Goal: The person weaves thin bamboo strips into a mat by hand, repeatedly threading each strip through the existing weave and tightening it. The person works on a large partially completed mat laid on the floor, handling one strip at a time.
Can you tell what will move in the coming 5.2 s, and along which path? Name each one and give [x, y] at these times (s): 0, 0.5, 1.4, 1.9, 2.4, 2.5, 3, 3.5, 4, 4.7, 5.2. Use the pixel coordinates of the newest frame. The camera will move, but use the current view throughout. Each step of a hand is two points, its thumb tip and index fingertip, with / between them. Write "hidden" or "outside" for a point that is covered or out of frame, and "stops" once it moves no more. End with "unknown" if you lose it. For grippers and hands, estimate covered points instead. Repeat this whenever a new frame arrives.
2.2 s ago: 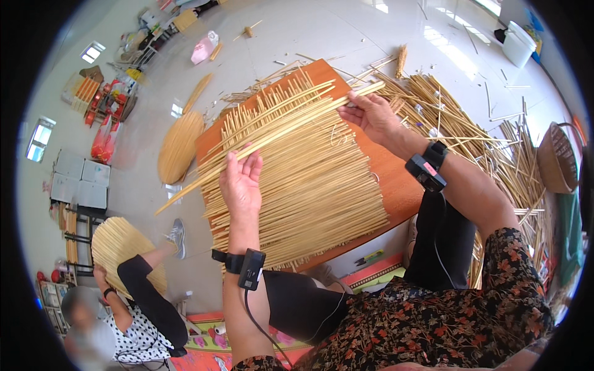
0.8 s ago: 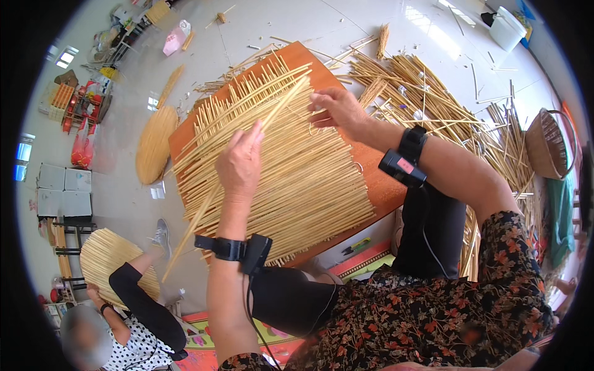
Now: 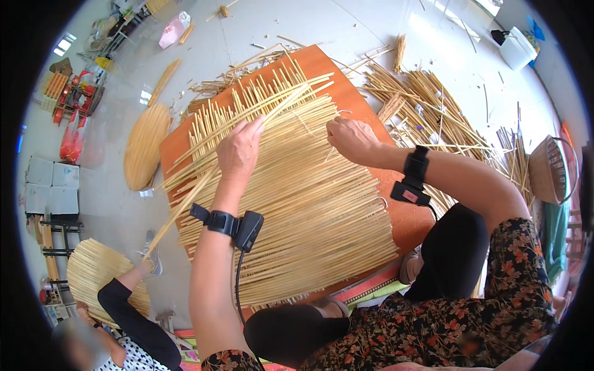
pair of long bamboo strips: [232, 153] [224, 135] [243, 128] [241, 127] [241, 128] [241, 128] [243, 129] [249, 142] [255, 148] stops
needle with white thread: [331, 139] [301, 120] [301, 121] [305, 109] [304, 110] [304, 110] [305, 109] [300, 114] stops
left hand: [261, 129]/[261, 118] [254, 112]/[253, 104] [275, 117]/[277, 110] [276, 118]/[279, 111] [279, 115]/[278, 111] [280, 115]/[278, 111] [279, 115]/[278, 111] [281, 116]/[278, 110] [281, 124]/[277, 116] stops
right hand: [332, 137]/[335, 137] [295, 105]/[300, 106] [309, 131]/[309, 125] [310, 111]/[312, 108] [313, 112]/[310, 108] [313, 113]/[309, 107] [312, 111]/[310, 106] [304, 124]/[305, 126] [302, 126]/[307, 129] [302, 129]/[300, 128] [303, 129]/[302, 130]

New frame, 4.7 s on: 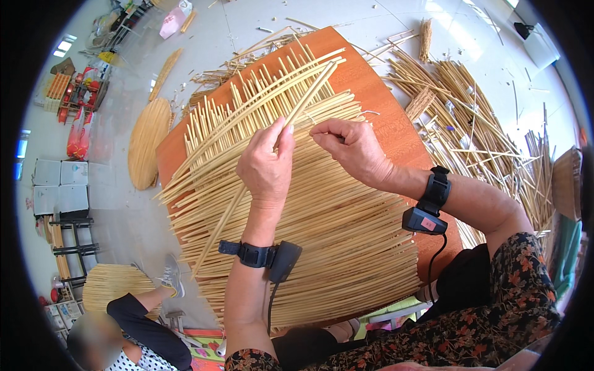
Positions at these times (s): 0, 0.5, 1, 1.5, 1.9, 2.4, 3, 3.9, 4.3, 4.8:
pair of long bamboo strips: [262, 158] [261, 158] [262, 158] [263, 158] [263, 163] [271, 166] [273, 170] [268, 173] [264, 175] [267, 187]
left hand: [287, 130]/[280, 120] [288, 130]/[281, 122] [289, 130]/[282, 122] [289, 130]/[282, 122] [291, 133]/[285, 123] [298, 132]/[290, 119] [300, 134]/[294, 136] [310, 137]/[306, 130] [308, 137]/[305, 129] [312, 147]/[313, 136]

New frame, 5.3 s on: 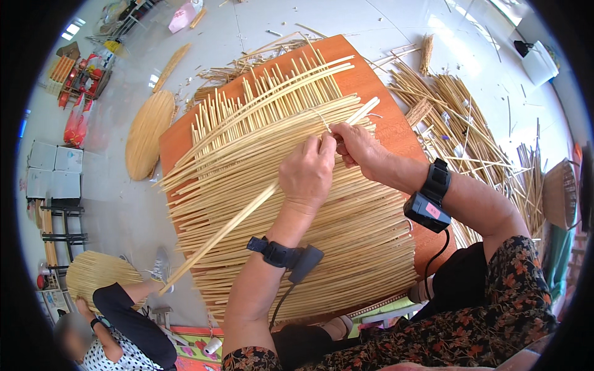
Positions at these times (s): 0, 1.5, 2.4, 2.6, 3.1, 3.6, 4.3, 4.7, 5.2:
pair of long bamboo strips: [278, 182] [268, 169] [235, 124] [239, 120] [249, 117] [253, 126] [257, 129] stops
needle with white thread: [327, 127] [322, 128] [314, 119] [314, 116] [300, 66] [315, 56] [311, 73] [313, 69] [308, 75]
left hand: [324, 148]/[326, 136] [317, 133]/[313, 131] [293, 106]/[285, 104] [299, 101]/[292, 99] [303, 100]/[294, 101] [299, 110]/[292, 109] [301, 109]/[296, 106] [297, 114]/[297, 106] [311, 126]/[300, 104]
right hand: [329, 121]/[330, 145] [326, 122]/[331, 133] [288, 90]/[293, 90] [297, 90]/[301, 86] [296, 46]/[297, 52] [313, 36]/[308, 36] [307, 92]/[311, 93] [305, 93]/[309, 92] [308, 83]/[314, 81]

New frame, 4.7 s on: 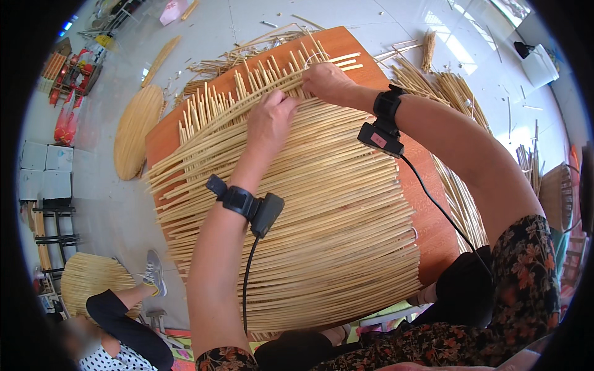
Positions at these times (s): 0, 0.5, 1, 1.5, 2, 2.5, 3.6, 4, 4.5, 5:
needle with white thread: [314, 61] [309, 67] [340, 130] [342, 126] [339, 125] [346, 127] [387, 176] stops
pair of long bamboo strips: [244, 107] [244, 107] [244, 107] [262, 89] [262, 89] [247, 42] outside outside outside [446, 359]
left hand: [296, 110]/[295, 102] [311, 124]/[299, 99] [311, 122]/[296, 97] [268, 99]/[266, 86] [262, 94]/[262, 91] [246, 47]/[243, 42] [191, 292]/[214, 278] [323, 327]/[302, 306] [296, 274]/[298, 274] [312, 277]/[317, 283]
right hand: [304, 86]/[309, 85] [309, 76]/[315, 74] [361, 156]/[358, 149] [364, 171]/[367, 169] [360, 174]/[363, 171] [363, 185]/[358, 169] [466, 218]/[451, 215] [420, 249]/[416, 231] [459, 189]/[440, 197] [441, 187]/[420, 181]

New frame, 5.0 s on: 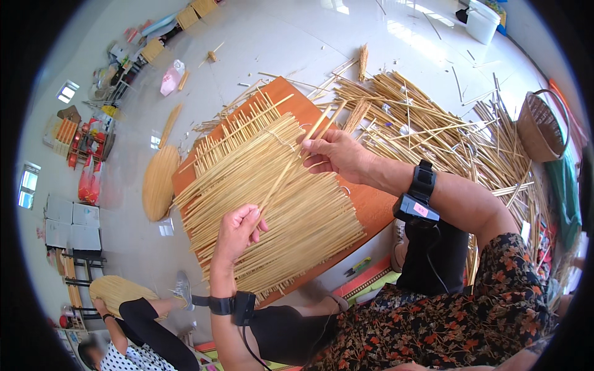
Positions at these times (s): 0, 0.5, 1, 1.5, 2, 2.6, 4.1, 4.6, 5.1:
pair of long bamboo strips: [274, 190] [276, 189] [275, 189] [259, 146] [238, 169] [233, 175] [246, 158] [241, 162] [238, 162]
left hand: [257, 209]/[265, 218] [258, 212]/[269, 217] [261, 207]/[271, 210] [251, 185]/[248, 175] [213, 184]/[224, 177] [215, 180]/[224, 179] [205, 183]/[213, 179] [196, 189]/[205, 189] [190, 192]/[200, 187]
right hand: [305, 140]/[299, 143] [297, 145]/[292, 149] [296, 142]/[292, 149] [320, 99]/[314, 104] [330, 104]/[321, 110] [330, 104]/[322, 110] [315, 105]/[312, 111] [328, 101]/[322, 103] [333, 99]/[327, 103]

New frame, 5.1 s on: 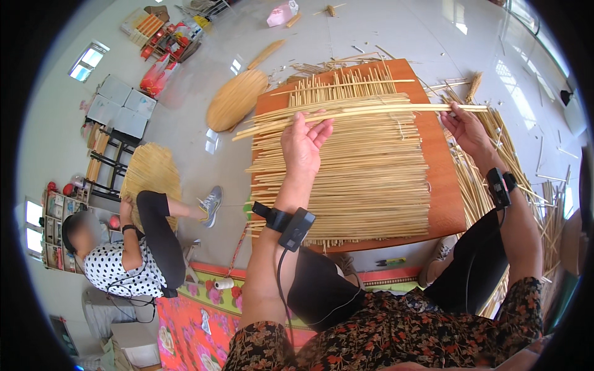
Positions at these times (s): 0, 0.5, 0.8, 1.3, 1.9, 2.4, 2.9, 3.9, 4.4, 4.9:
needle with white thread: [401, 128] [401, 128] [401, 128] [401, 128] [401, 128] [401, 128] [401, 128] [389, 115] [394, 116] [386, 113]
pair of long bamboo strips: [357, 110] [355, 109] [359, 111] [368, 106] [367, 122] [360, 139] [359, 138] [330, 111] [331, 107] [335, 98]
left hand: [296, 113]/[307, 114] [276, 112]/[287, 110] [272, 116]/[282, 116] [263, 118]/[275, 118] [376, 131]/[376, 115] [380, 138]/[383, 124] [385, 137]/[386, 128] [354, 106]/[351, 103] [357, 101]/[354, 98] [364, 96]/[362, 94]
right hand: [454, 104]/[447, 105] [455, 105]/[450, 107] [455, 106]/[448, 106] [450, 102]/[442, 103] [425, 107]/[419, 112] [405, 118]/[399, 122] [402, 120]/[396, 123] [403, 144]/[403, 141] [404, 118]/[405, 121] [393, 127]/[390, 125]

